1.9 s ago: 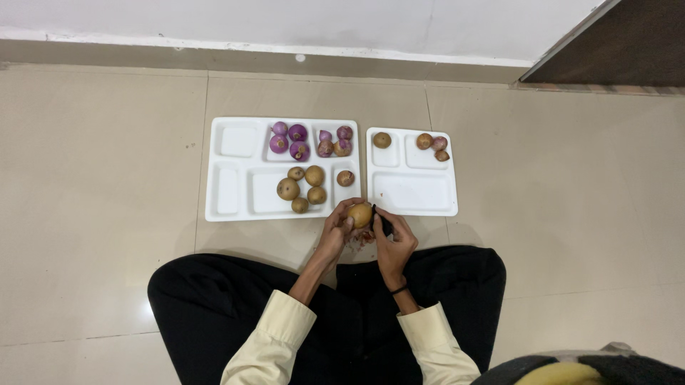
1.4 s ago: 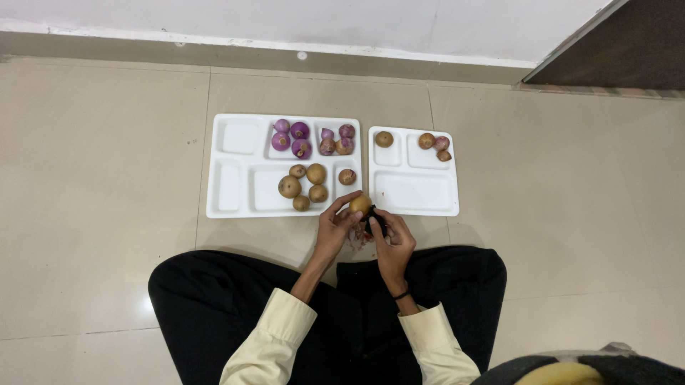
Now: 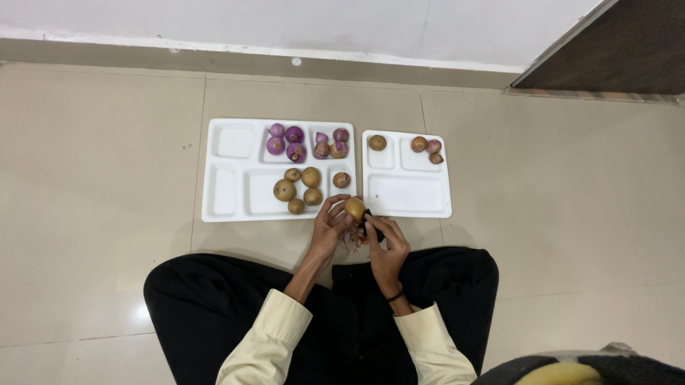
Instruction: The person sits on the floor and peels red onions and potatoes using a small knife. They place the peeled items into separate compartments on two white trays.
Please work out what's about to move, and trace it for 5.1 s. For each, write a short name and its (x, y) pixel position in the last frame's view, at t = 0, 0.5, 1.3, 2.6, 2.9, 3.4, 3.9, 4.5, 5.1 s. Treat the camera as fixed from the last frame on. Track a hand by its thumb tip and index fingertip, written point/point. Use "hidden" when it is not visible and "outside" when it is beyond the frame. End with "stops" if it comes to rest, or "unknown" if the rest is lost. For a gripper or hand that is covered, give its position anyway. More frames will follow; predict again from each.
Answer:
large brown potato: (354, 209) (356, 211) (360, 219) (363, 219) (360, 209) (356, 208) (357, 211) (361, 215) (363, 221)
small black peeling knife: (371, 225) (377, 218) (368, 218) (367, 213) (375, 214) (371, 217) (389, 213) (366, 213) (369, 211)
left hand: (354, 214)/(349, 197) (355, 217)/(352, 196) (357, 221)/(356, 195) (354, 222)/(350, 194) (352, 213)/(358, 196) (348, 217)/(357, 196) (351, 220)/(359, 197) (357, 219)/(364, 201) (358, 227)/(362, 204)
right hand: (367, 223)/(368, 214) (371, 216)/(371, 207) (376, 217)/(368, 207) (373, 213)/(368, 208) (371, 217)/(370, 207) (377, 217)/(375, 207) (379, 212)/(385, 199) (366, 222)/(364, 213) (372, 216)/(369, 209)

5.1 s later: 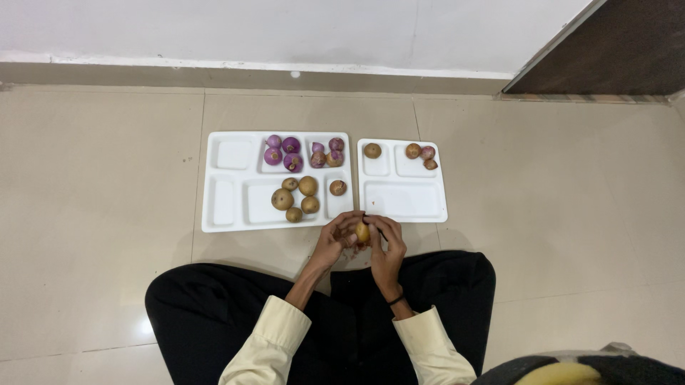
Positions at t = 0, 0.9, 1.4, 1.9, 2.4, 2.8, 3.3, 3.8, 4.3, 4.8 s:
large brown potato: (362, 230) (353, 218) (354, 221) (358, 224) (354, 225) (289, 191) (263, 188) stops
small brown potato: (372, 151) (372, 151) (372, 151) (372, 151) (372, 151) (372, 151) (372, 151) (369, 181) (365, 216) (354, 228)
small black peeling knife: (367, 220) (368, 238) (374, 236) (374, 224) (356, 232) (371, 229) (412, 211) (421, 209) (394, 213) (359, 221)
left hand: (357, 236)/(361, 213) (349, 227)/(348, 202) (350, 225)/(350, 203) (352, 230)/(357, 211) (352, 235)/(358, 213) (287, 198)/(281, 182) (272, 177)/(264, 162) (379, 155)/(384, 144) (358, 220)/(363, 206) (352, 232)/(355, 216)
right hand: (369, 225)/(367, 218) (365, 232)/(369, 220) (366, 231)/(370, 219) (371, 226)/(369, 215) (362, 229)/(359, 220) (369, 227)/(368, 217) (411, 207)/(412, 199) (420, 206)/(421, 198) (386, 213)/(390, 205) (364, 233)/(358, 219)

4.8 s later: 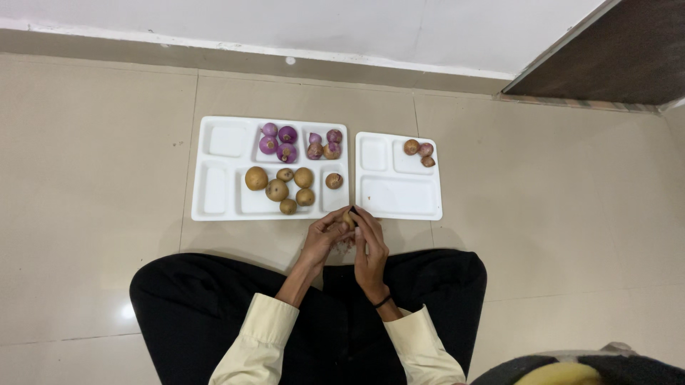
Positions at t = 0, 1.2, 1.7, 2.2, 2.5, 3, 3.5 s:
right hand: (359, 226)/(354, 212) (351, 224)/(348, 206) (338, 231)/(339, 206) (352, 220)/(355, 204) (349, 219)/(348, 202) (357, 216)/(351, 207) (348, 224)/(343, 212)

